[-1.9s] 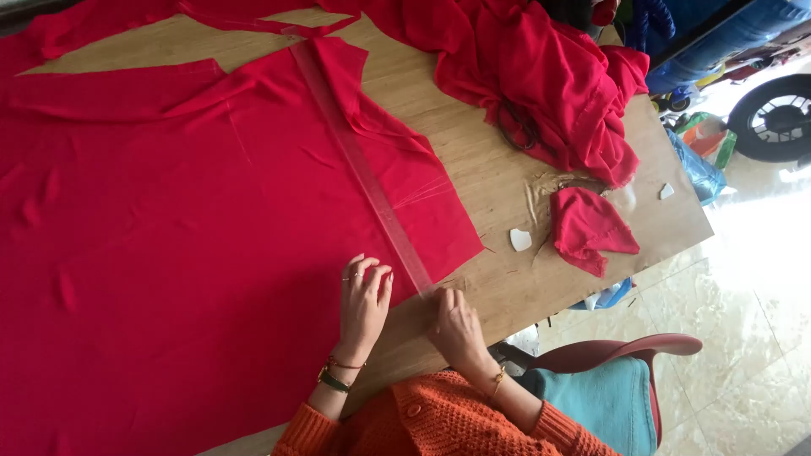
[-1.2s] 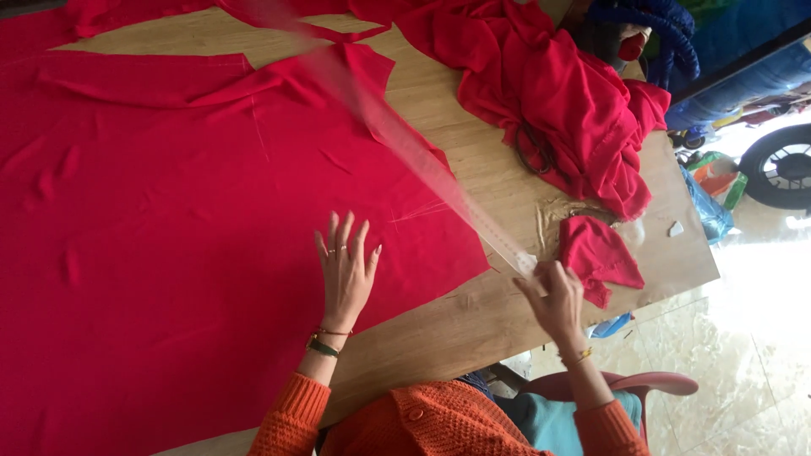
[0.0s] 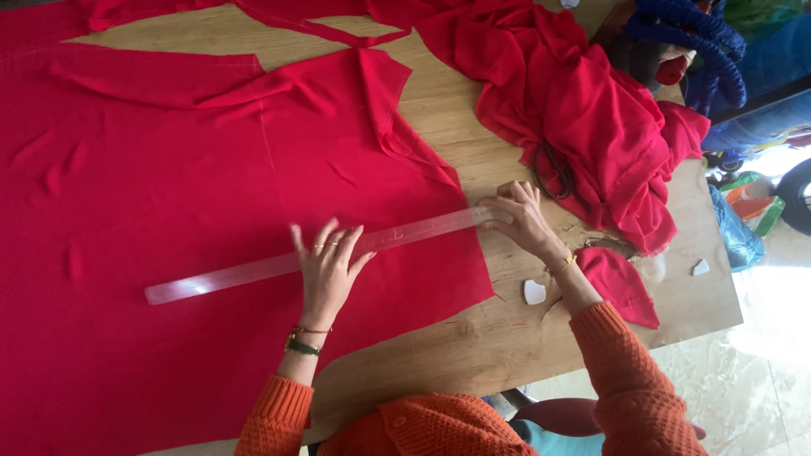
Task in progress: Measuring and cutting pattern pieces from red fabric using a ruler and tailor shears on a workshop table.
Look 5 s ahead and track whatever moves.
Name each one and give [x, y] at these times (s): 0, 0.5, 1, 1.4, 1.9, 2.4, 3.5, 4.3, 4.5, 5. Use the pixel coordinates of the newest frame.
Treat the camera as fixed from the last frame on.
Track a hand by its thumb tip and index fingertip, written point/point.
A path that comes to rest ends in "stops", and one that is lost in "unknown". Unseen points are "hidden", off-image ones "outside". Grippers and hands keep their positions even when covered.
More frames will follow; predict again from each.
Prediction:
left hand: [374, 253]/[361, 228] [368, 249]/[359, 229] [362, 250]/[353, 231] [360, 252]/[352, 232] [363, 253]/[356, 235] [366, 253]/[359, 234] [365, 251]/[358, 236] [364, 251]/[358, 237] [363, 251]/[358, 237] [420, 235]/[431, 228]
right hand: [480, 229]/[479, 202] [476, 221]/[483, 189] [488, 229]/[489, 211] [454, 267]/[453, 250] [454, 265]/[453, 249] [481, 237]/[490, 211] [491, 222]/[498, 199] [490, 228]/[494, 205] [490, 228]/[494, 206] [476, 273]/[476, 259]

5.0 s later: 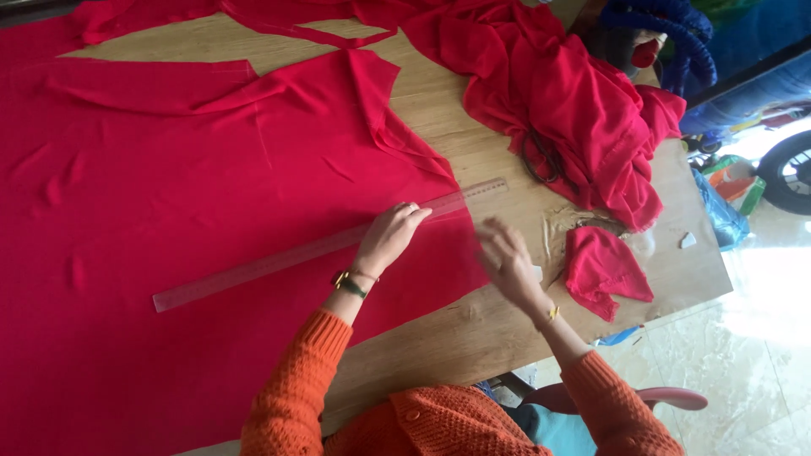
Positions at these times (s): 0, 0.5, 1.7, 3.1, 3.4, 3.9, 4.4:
white tailor's chalk: [536, 274] [536, 274] [536, 274] [384, 234] [399, 229] [492, 201] [509, 217]
left hand: [419, 220]/[429, 213] [429, 212]/[433, 212] [412, 216]/[429, 201] [406, 200]/[425, 196] [405, 201]/[424, 198] [407, 202]/[428, 199] [451, 266]/[461, 251]
right hand: [476, 251]/[474, 237] [454, 288]/[457, 283] [465, 208]/[466, 187] [390, 245]/[392, 245] [405, 240]/[406, 239] [499, 208]/[494, 206] [493, 211]/[493, 197]

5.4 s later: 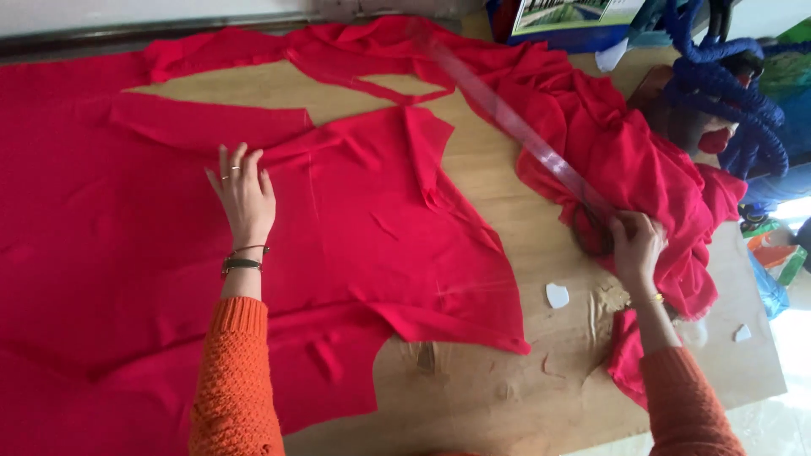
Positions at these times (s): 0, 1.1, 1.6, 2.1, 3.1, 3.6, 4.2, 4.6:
long clear plastic ruler: [520, 129] [542, 189] stops
large red fabric pattern piece: [234, 266] [191, 157] [183, 255] [169, 291] [170, 283] stops
large dark tailor shears: [590, 227] [590, 227] [590, 227] [590, 227] [590, 227] [590, 227] [591, 215] [599, 243]
left hand: [263, 172]/[259, 153] outside [197, 370]/[196, 362] [175, 448]/[171, 433] [418, 362]/[402, 327] [424, 384]/[411, 377] [420, 381]/[411, 382] [315, 363]/[317, 370]
right hand: [615, 218]/[621, 213] outside/[534, 7] [431, 312]/[426, 307] [448, 392]/[440, 381] [549, 289]/[560, 270] [605, 243]/[609, 231] [604, 239]/[619, 231] [599, 270]/[607, 265]

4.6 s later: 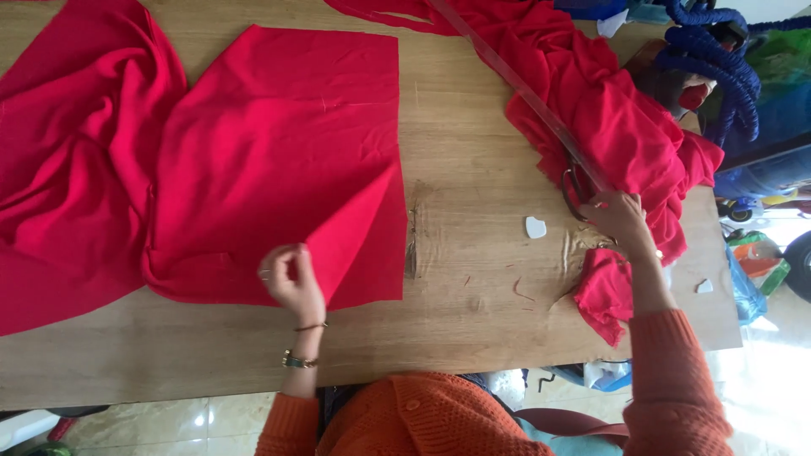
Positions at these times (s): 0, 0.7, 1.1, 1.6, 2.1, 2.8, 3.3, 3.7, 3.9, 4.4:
large dark tailor shears: [579, 182] [573, 241] [519, 307] [400, 313] [394, 287] [398, 285] [399, 269] [401, 272] [407, 268] [406, 261]
left hand: [303, 246]/[303, 252] [398, 287]/[395, 282] [388, 277]/[390, 275] stops
right hand: [577, 209]/[585, 209] [608, 300]/[596, 300] [498, 347]/[497, 294] [411, 333]/[395, 318] [397, 297]/[399, 280] [400, 296]/[397, 280] [399, 280]/[403, 266] [400, 282]/[400, 267] [409, 277]/[404, 268] [405, 266]/[399, 261]

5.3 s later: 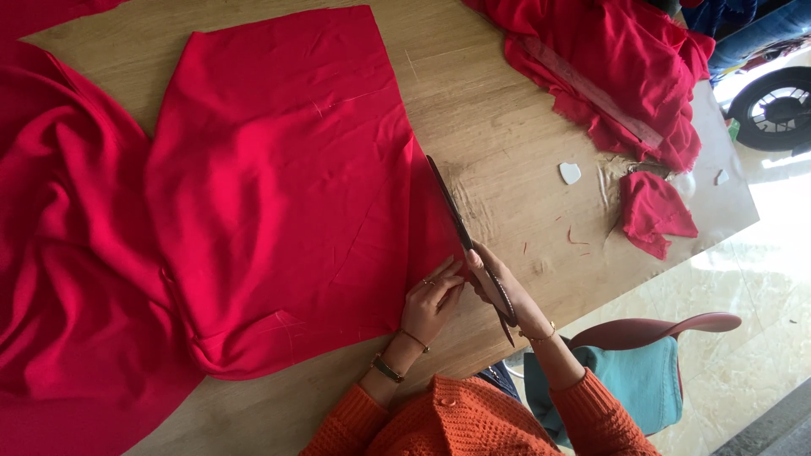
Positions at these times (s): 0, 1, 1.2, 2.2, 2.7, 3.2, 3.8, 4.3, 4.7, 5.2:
long clear plastic ruler: [563, 70] [563, 70] [563, 70] [563, 70] [563, 70] [563, 70] [563, 70] [526, 32] [520, 34] [520, 37]
white tailor's chalk: [570, 174] [570, 174] [570, 174] [570, 174] [571, 173] [568, 173] [608, 128] [604, 116] [602, 120] [601, 124]
large dark tailor shears: [468, 247] [533, 273] [510, 283] [548, 211] stops
left hand: [461, 283]/[464, 281] [479, 301]/[482, 293] [470, 299]/[476, 292] [494, 294]/[499, 284] [350, 268]/[315, 246] [353, 266]/[315, 244] [394, 161]/[366, 128] [404, 149]/[381, 112] [411, 148]/[387, 108] [303, 142]/[268, 115]
right hand: [470, 250]/[455, 246] [537, 280]/[520, 278] [513, 290]/[493, 288] [543, 244]/[556, 202] [570, 183]/[585, 166] [564, 180]/[577, 167] [607, 126]/[614, 128] [603, 117]/[609, 115] [602, 120]/[606, 118] [602, 125]/[605, 122]

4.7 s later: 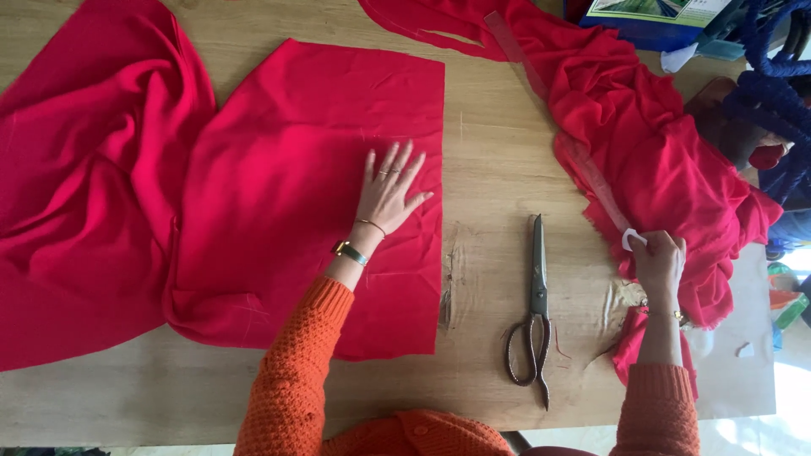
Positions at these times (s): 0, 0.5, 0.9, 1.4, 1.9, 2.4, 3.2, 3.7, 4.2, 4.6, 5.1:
long clear plastic ruler: [568, 132] [558, 133] [552, 120] [316, 280] [251, 326] [268, 309] [269, 306] [265, 304] [251, 318] stops
white tailor's chalk: [632, 239] [628, 243] [646, 243] [550, 290] [458, 280] [490, 266] [493, 267] [429, 267] [358, 265] [471, 253] [467, 286]
left hand: [431, 194]/[422, 152] [339, 153]/[319, 120] [352, 155]/[337, 121] [361, 297]/[342, 266] [336, 301]/[334, 279] [336, 291]/[332, 271] [336, 291]/[330, 271] [398, 319]/[384, 286] [414, 324]/[396, 284] [414, 319]/[400, 283] [381, 300]/[371, 279]
right hand: [632, 239]/[638, 239] [629, 244]/[633, 242] [652, 240]/[650, 241] [553, 293]/[550, 284] [456, 282]/[462, 273] [498, 267]/[499, 270] [501, 268]/[503, 269] [423, 269]/[425, 263] [358, 267]/[357, 263] [466, 257]/[464, 252] [460, 289]/[466, 278]

